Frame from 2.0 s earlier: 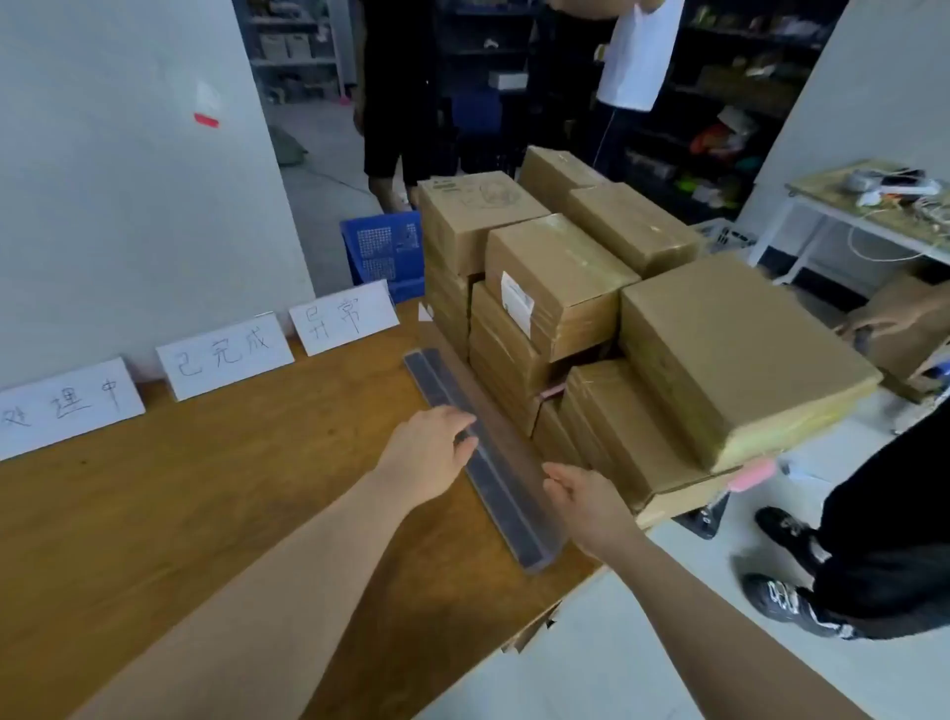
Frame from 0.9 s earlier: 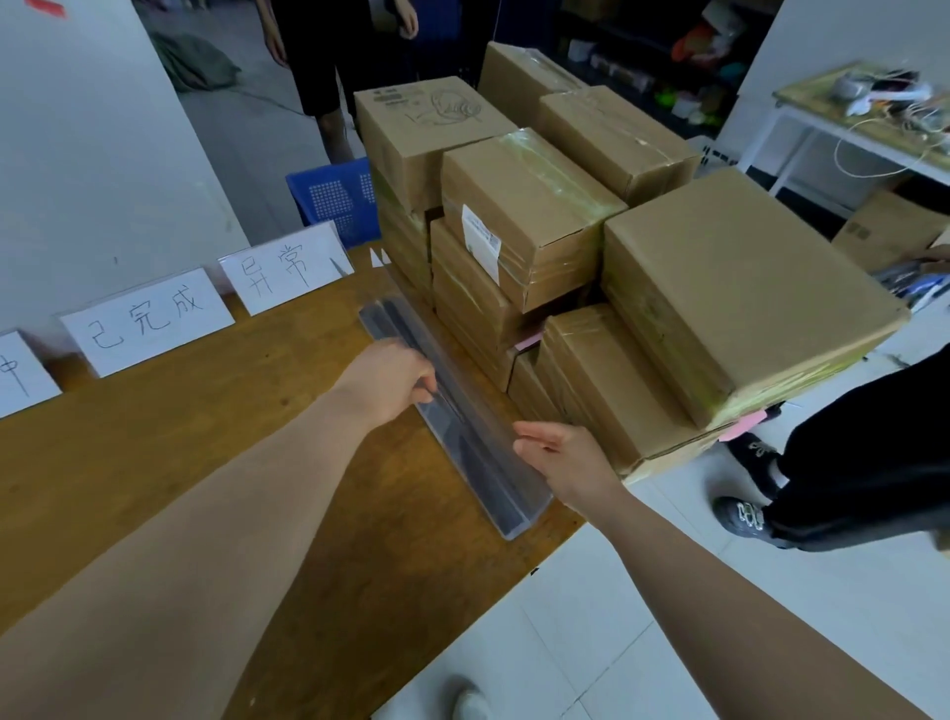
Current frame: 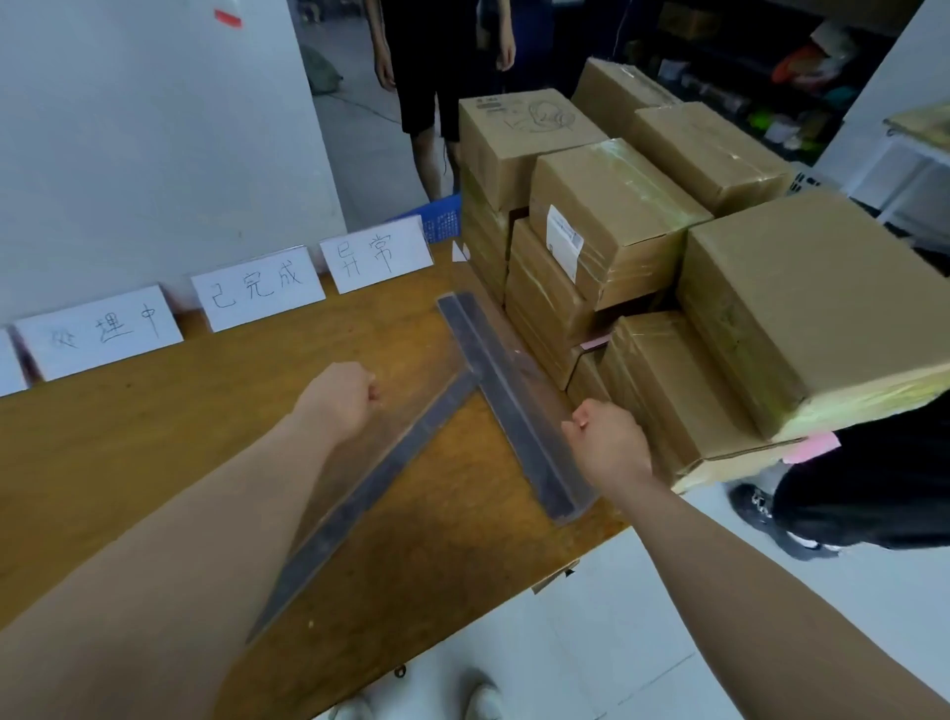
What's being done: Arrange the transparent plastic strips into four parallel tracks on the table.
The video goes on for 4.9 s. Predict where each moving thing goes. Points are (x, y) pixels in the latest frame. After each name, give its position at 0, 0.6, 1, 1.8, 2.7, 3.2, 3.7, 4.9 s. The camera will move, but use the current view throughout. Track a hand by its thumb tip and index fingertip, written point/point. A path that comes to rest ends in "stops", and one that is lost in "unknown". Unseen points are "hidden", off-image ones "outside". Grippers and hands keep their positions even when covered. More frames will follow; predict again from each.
clear plastic strip with dark base: (364, 487) (341, 523) (267, 567) (31, 676) outside outside outside outside
clear plastic strip with dark base: (512, 405) (509, 424) (386, 499) (91, 637) outside outside outside outside
left hand: (369, 396)/(371, 408) (274, 484)/(273, 493) (192, 527)/(196, 540) outside outside outside outside outside
right hand: (570, 417)/(573, 429) (532, 432)/(542, 460) (452, 488)/(470, 522) (192, 608)/(197, 651) outside outside outside outside

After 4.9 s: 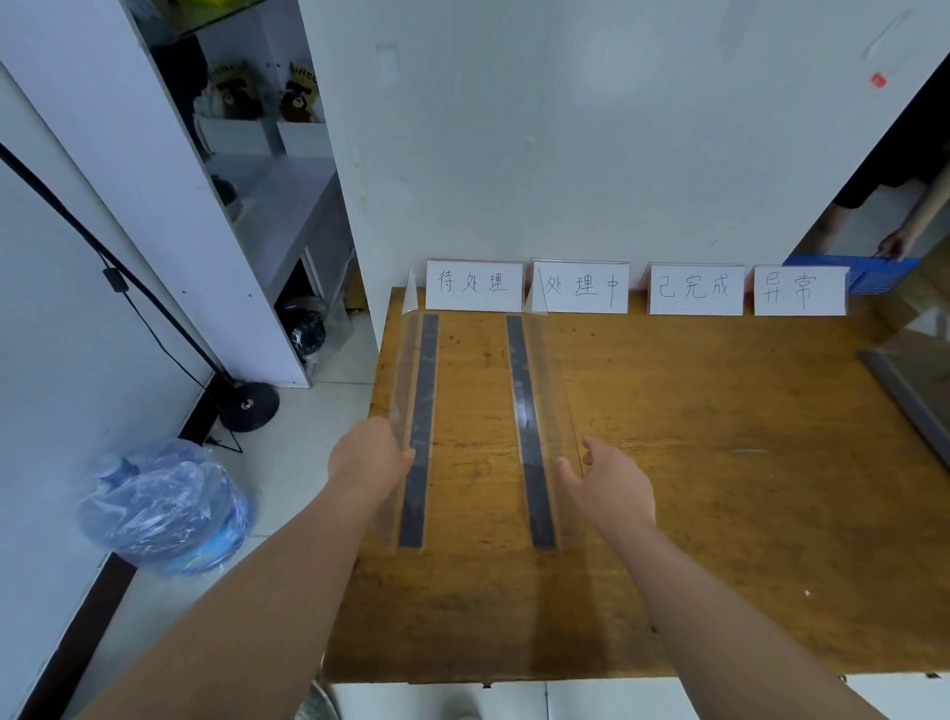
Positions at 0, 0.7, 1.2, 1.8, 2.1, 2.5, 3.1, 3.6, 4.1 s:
clear plastic strip with dark base: (531, 429) (553, 424) stops
clear plastic strip with dark base: (907, 401) (907, 401) (907, 401) (907, 401) (907, 401) (907, 401) outside outside (866, 463)
left hand: (409, 444)/(391, 449) (441, 410)/(410, 399) (647, 422)/(611, 384) outside outside outside outside outside (939, 440)/(937, 443)
right hand: (560, 451)/(585, 431) (593, 439)/(627, 406) (785, 482)/(822, 449) outside outside outside outside outside outside

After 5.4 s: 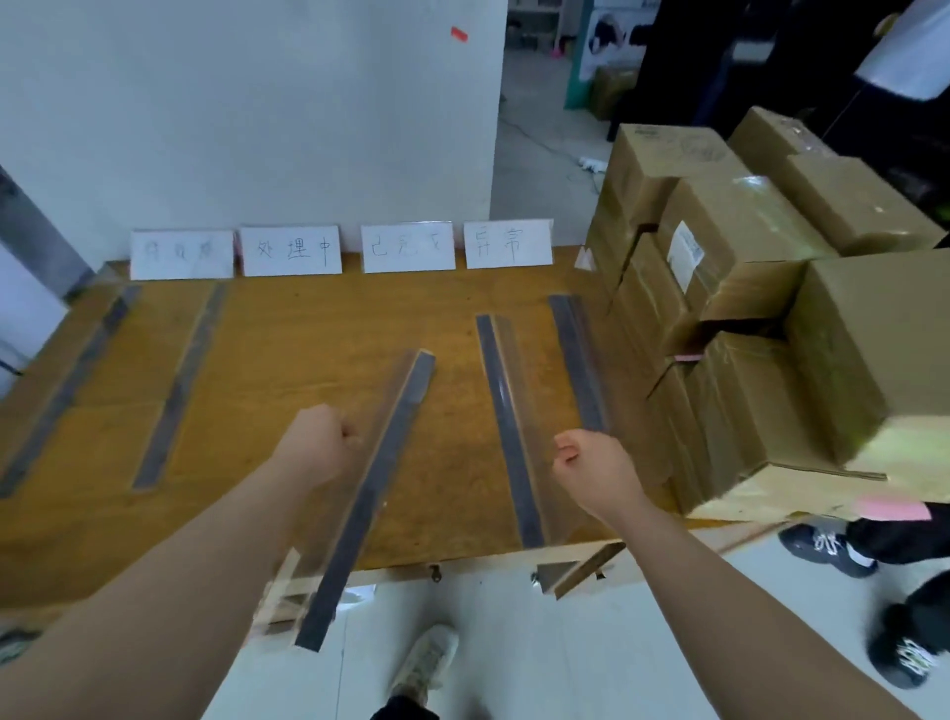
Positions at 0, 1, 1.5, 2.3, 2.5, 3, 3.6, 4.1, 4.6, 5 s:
clear plastic strip with dark base: (368, 490) (374, 433) (339, 441) (330, 411) (354, 408) (344, 414) (327, 418) (319, 410) (324, 388) (319, 374)
clear plastic strip with dark base: (511, 428) (418, 390) (418, 390) (418, 390) (418, 390) (418, 390) (414, 382) (450, 386) (456, 391) (433, 380)
left hand: (345, 439)/(345, 457) (324, 359)/(348, 373) (347, 368)/(351, 352) (329, 391)/(329, 374) (346, 404)/(345, 401) (313, 426)/(322, 389) (306, 468)/(322, 434) (353, 415)/(335, 414) (332, 380)/(326, 385) (321, 370)/(325, 381)
right hand: (560, 456)/(553, 452) (551, 429)/(549, 416) (465, 423)/(465, 407) (448, 405)/(455, 395) (441, 403)/(441, 396) (435, 397)/(450, 372) (408, 385)/(442, 352) (452, 432)/(490, 402) (448, 471)/(515, 441) (458, 427)/(472, 442)

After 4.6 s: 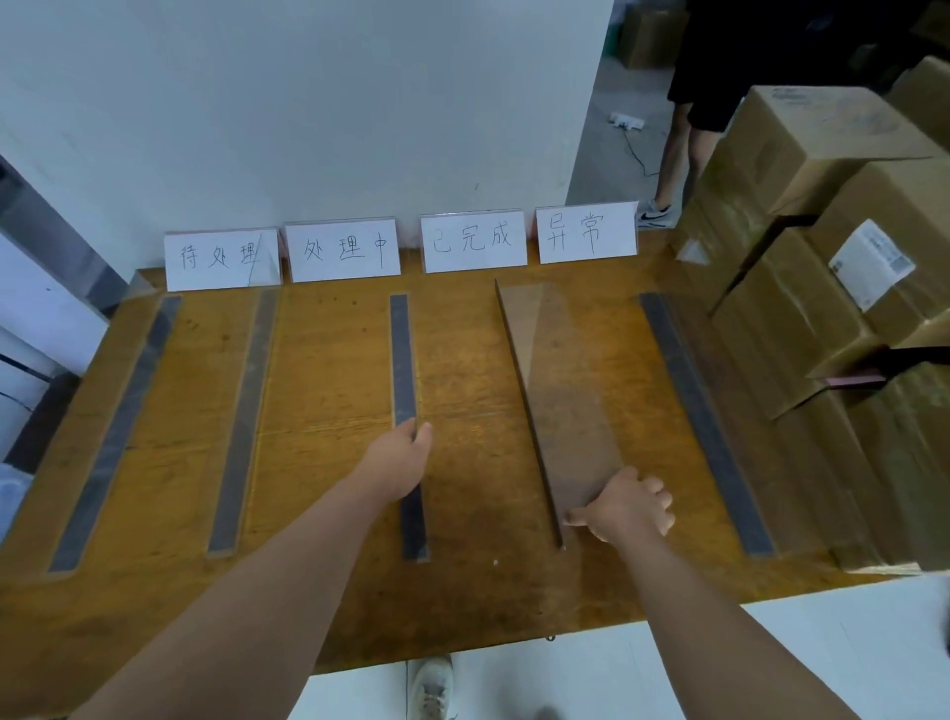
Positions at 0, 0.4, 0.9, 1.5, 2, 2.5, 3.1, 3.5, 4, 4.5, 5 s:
clear plastic strip with dark base: (407, 419) (401, 404) (393, 391) (400, 388) (409, 386) stops
clear plastic strip with dark base: (549, 413) (527, 404) (553, 390) (551, 386) (551, 386) (551, 386) (551, 386) (561, 384) (557, 385) (494, 362) (481, 342)
clear plastic strip with dark base: (708, 422) (708, 422) (708, 422) (708, 422) (708, 422) (708, 422) (708, 422) (708, 422) (676, 421) (585, 400) (569, 392)
left hand: (427, 420)/(413, 419) (414, 407)/(414, 416) (403, 399)/(405, 419) (425, 400)/(406, 399) (439, 408)/(393, 395) (441, 384)/(392, 369) (585, 369)/(589, 342) (604, 379)/(596, 365) (558, 365)/(564, 380) (492, 341)/(489, 355) (478, 336)/(479, 349)
right hand: (560, 516)/(631, 477) (570, 466)/(589, 484) (605, 423)/(606, 450) (590, 413)/(610, 398) (591, 410)/(616, 385) (601, 412)/(621, 386) (634, 434)/(606, 417) (773, 413)/(782, 374) (742, 429)/(725, 433) (622, 405)/(615, 397) (600, 391)/(594, 396)

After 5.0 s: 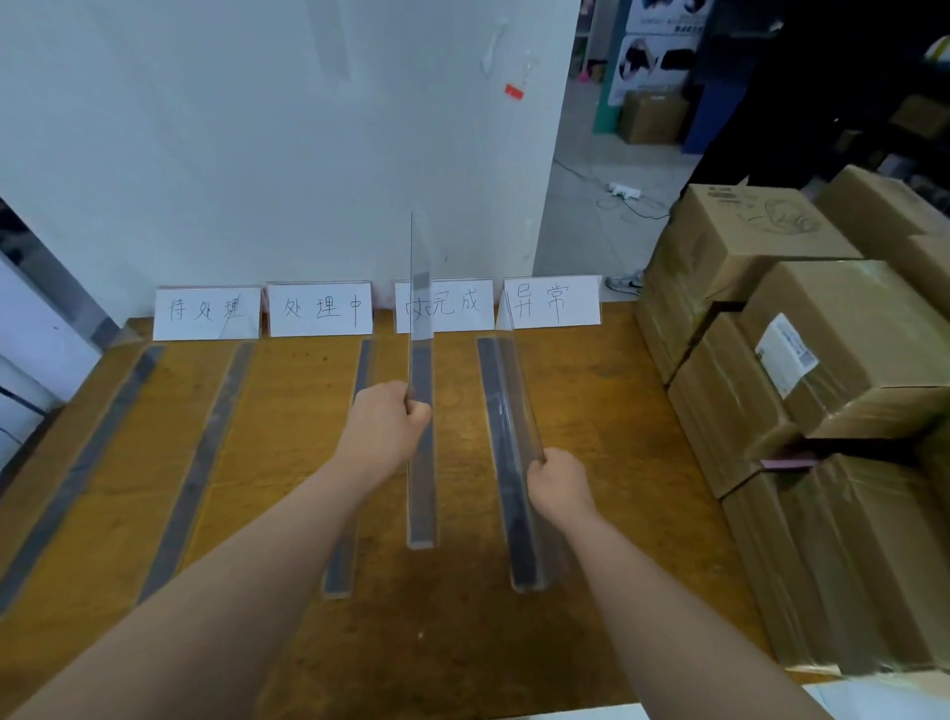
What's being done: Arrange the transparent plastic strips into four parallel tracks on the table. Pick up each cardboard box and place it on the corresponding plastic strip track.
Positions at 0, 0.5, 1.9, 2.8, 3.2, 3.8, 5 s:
clear plastic strip with dark base: (422, 408) (451, 371) (643, 468) (643, 449) (644, 461) stops
clear plastic strip with dark base: (509, 460) (515, 464) (521, 467) (510, 455) (512, 459) (487, 416) (487, 416)
taped cardboard box with green note: (932, 490) (932, 490) (932, 490) (932, 490) (932, 490) (932, 490) outside
left hand: (412, 405)/(412, 417) (430, 373)/(439, 373) (574, 428)/(542, 381) (553, 474)/(540, 450) (565, 475)/(540, 439) (699, 390)/(658, 316) outside
right hand: (537, 462)/(534, 465) (563, 436)/(562, 472) (713, 500)/(701, 477) (713, 477)/(708, 454) (702, 468)/(722, 431) (848, 388)/(883, 333) outside

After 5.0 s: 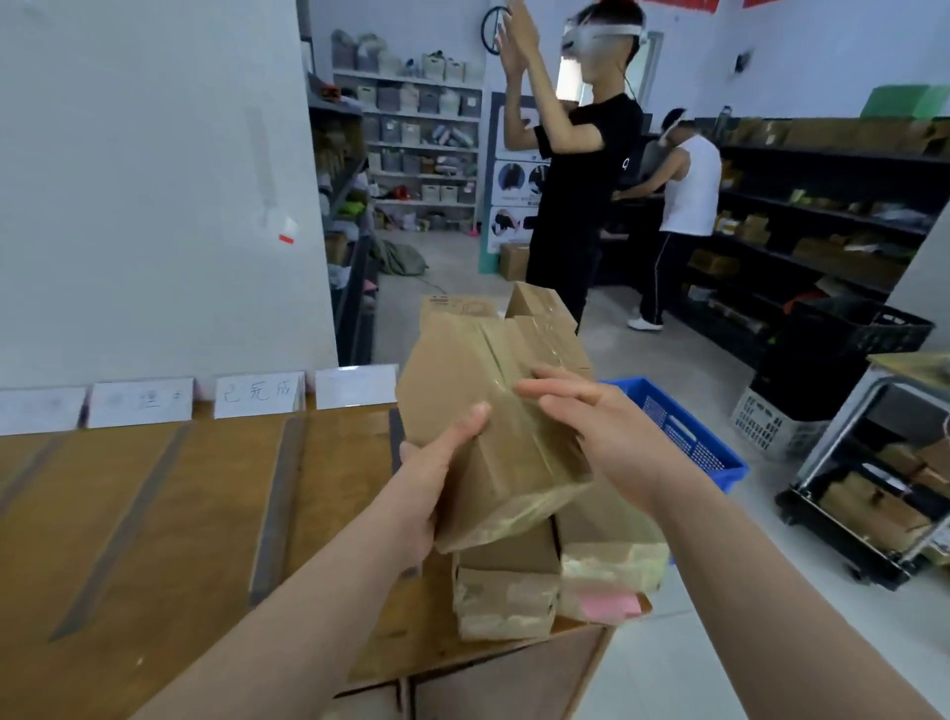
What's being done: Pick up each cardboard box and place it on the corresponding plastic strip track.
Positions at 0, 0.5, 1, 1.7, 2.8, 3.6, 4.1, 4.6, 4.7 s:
taped cardboard box with green note: (493, 428) (351, 428) (223, 467) outside (46, 469) (62, 480) (39, 462) (39, 462) hidden
left hand: (494, 410)/(448, 424) (252, 444)/(300, 437) (33, 448)/(92, 457) outside outside outside outside (141, 420)/(178, 395) (204, 438)/(239, 410)
right hand: (538, 395)/(508, 381) (396, 426)/(387, 429) (204, 440)/(217, 444) outside outside outside outside/(23, 369) (201, 458)/(252, 419) (268, 479)/(317, 445)

